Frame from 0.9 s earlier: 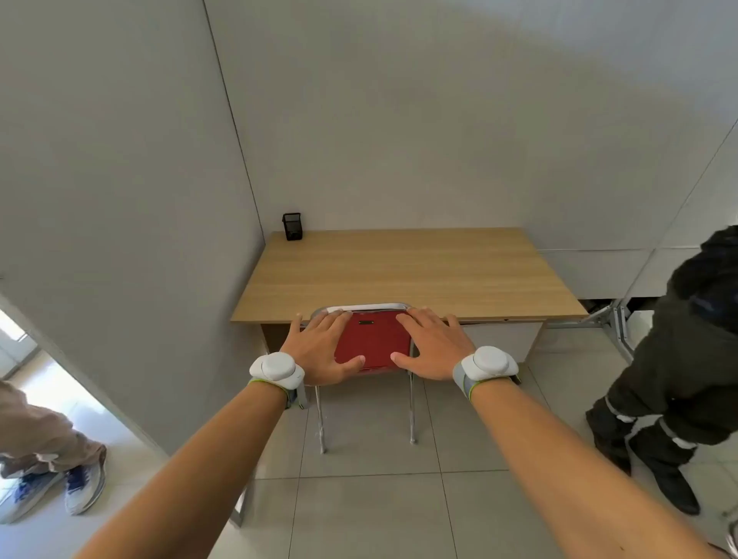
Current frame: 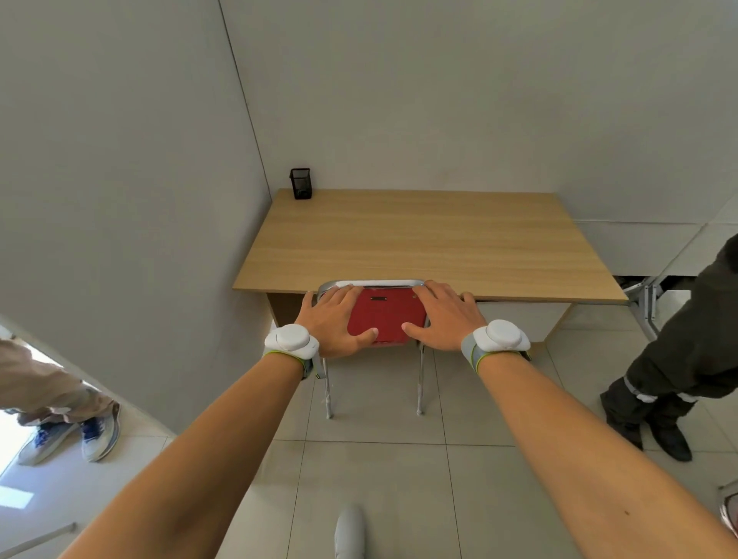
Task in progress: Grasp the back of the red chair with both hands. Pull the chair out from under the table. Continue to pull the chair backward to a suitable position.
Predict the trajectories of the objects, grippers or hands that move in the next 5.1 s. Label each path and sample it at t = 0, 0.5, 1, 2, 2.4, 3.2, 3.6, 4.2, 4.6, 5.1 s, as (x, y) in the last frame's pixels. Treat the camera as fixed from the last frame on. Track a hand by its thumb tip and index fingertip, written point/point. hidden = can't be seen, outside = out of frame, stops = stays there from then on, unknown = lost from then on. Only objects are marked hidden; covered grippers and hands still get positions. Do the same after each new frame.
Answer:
red chair with chrome frame: (378, 323) (378, 323) (378, 323) (375, 315) (376, 315) (370, 321) (367, 333) (366, 350) (365, 371) (368, 400)
left hand: (375, 326)/(359, 283) (357, 296)/(345, 266) (358, 278)/(345, 262) (342, 274)/(342, 282) (351, 280)/(341, 278) (347, 290)/(338, 293) (344, 309)/(335, 314) (344, 346)/(332, 348) (343, 378)/(330, 378) (341, 422)/(327, 419)
right hand: (403, 322)/(415, 285) (395, 291)/(410, 266) (400, 278)/(415, 262) (402, 269)/(402, 278) (396, 272)/(402, 279) (390, 288)/(399, 294) (390, 308)/(398, 314) (391, 344)/(401, 350) (394, 377)/(405, 379) (397, 420)/(409, 419)

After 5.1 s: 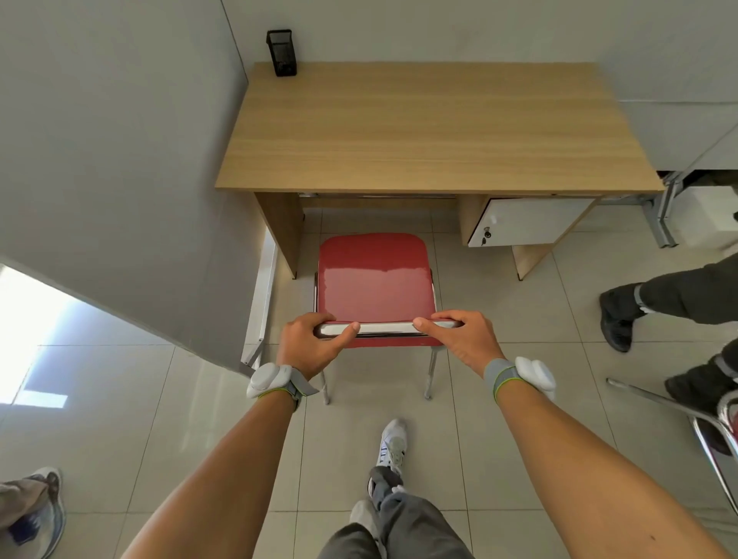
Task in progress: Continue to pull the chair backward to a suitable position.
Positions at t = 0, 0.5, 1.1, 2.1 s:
red chair with chrome frame: (376, 302) (374, 378) (381, 466) outside
left hand: (355, 322)/(338, 320) (355, 409)/(338, 404) (357, 510)/(338, 490) outside
right hand: (417, 317)/(427, 317) (426, 412)/(438, 400) (440, 516)/(451, 487) outside

